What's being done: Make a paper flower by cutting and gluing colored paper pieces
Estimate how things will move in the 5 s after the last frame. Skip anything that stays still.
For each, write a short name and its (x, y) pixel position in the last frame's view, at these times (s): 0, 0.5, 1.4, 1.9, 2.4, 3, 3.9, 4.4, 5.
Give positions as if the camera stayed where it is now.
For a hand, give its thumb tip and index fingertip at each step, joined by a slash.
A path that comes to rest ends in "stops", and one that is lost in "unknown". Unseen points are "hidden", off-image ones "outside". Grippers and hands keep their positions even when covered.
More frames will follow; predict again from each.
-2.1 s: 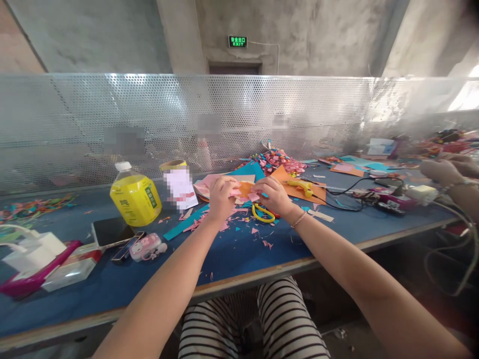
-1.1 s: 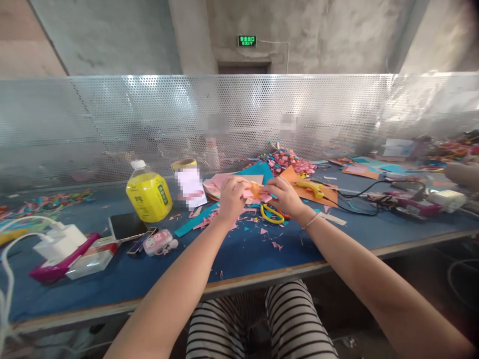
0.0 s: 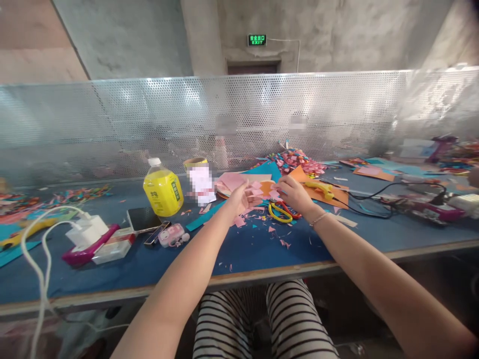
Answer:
pink paper flower with orange center: (266, 187) (259, 188) (261, 190) (265, 192) (264, 223) stops
rectangular pink paper strip: hidden hidden hidden hidden hidden hidden hidden (248, 208) (238, 183)
jagged pink paper offcut: hidden hidden hidden (235, 213) (235, 209) (233, 203) (237, 209) (236, 215) (236, 215)
left hand: (255, 181)/(254, 187) (255, 191)/(251, 183) (255, 189)/(254, 186) (235, 181)/(235, 186) unknown
right hand: (277, 191)/(271, 190) (271, 188)/(269, 187) (268, 190)/(269, 191) (270, 195)/(267, 192) (281, 194)/(279, 197) (283, 194)/(281, 197) (281, 197)/(279, 200) (283, 194)/(281, 197) (339, 176)/(337, 173)

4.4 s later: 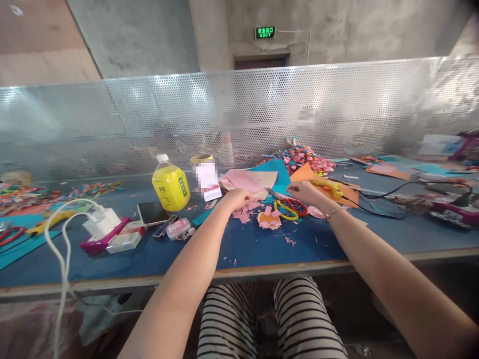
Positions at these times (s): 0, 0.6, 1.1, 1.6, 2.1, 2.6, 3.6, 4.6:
rectangular pink paper strip: (253, 204) (242, 180) (246, 180) (234, 173) (226, 169) (237, 176) (225, 230) (225, 230)
left hand: (246, 203)/(247, 207) (240, 179)/(241, 180) (246, 182)/(245, 180) (240, 177)/(236, 177) (234, 170)/(229, 171) (243, 175)/(239, 175) unknown
right hand: (289, 191)/(287, 194) (348, 174)/(347, 170) (254, 190)/(257, 183) (240, 186)/(239, 188) (244, 195)/(237, 192) (243, 181)/(242, 181) (236, 211)/(231, 210) (242, 217)/(234, 216)

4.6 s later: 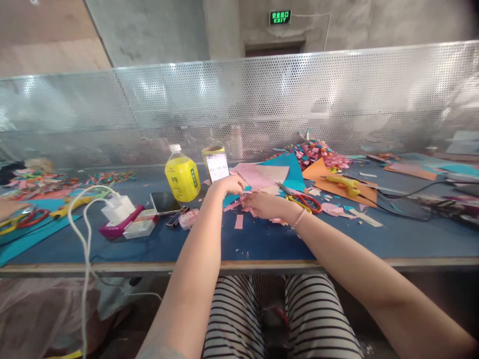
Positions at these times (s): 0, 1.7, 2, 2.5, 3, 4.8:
yellow hot glue gun: (345, 182) (345, 182) (345, 182) (345, 182) (345, 182) (348, 152)
small pink paper piece: hidden (256, 187) (256, 187) (258, 182) (259, 174) (268, 169)
right hand: (253, 210)/(244, 209) (261, 184)/(257, 182) (259, 184)/(256, 187) (264, 177)/(263, 177) (268, 171)/(270, 170) (336, 163)/(341, 156)

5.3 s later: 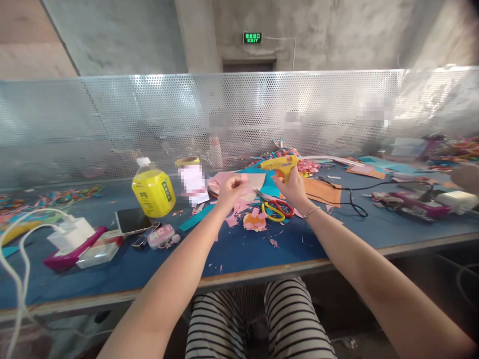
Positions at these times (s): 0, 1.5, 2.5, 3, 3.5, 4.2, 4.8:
yellow hot glue gun: (281, 165) (270, 170) (298, 166) (323, 184) stops
right hand: (274, 177)/(283, 168) (274, 180)/(279, 174) (293, 178)/(303, 172) (319, 175)/(323, 179) (250, 178)/(253, 179) stops

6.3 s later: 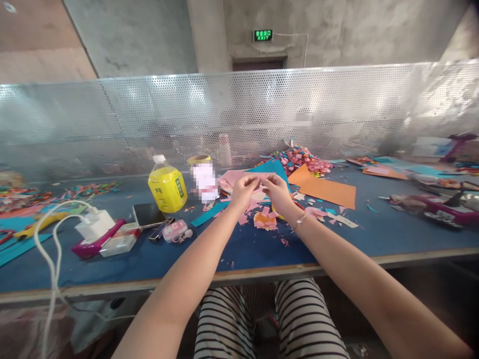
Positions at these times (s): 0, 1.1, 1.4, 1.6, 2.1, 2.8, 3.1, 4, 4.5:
small pink paper piece: (260, 178) (261, 181) (261, 182) (261, 180) (265, 181) (284, 172) (280, 174) (263, 181) (262, 180)
left hand: (261, 179)/(261, 178) (265, 182)/(261, 182) (264, 181)/(261, 181) (261, 182)/(260, 182) (265, 183)/(267, 184) (226, 184)/(229, 178) (236, 185)/(242, 173) (264, 185)/(260, 185) (263, 182)/(259, 183)
right hand: (261, 179)/(264, 181) (263, 178)/(266, 181) (263, 177)/(267, 181) (262, 178)/(265, 180) (262, 182)/(265, 181) (281, 169)/(287, 172) (278, 171)/(284, 174) (264, 182)/(270, 180) (263, 181)/(266, 181)

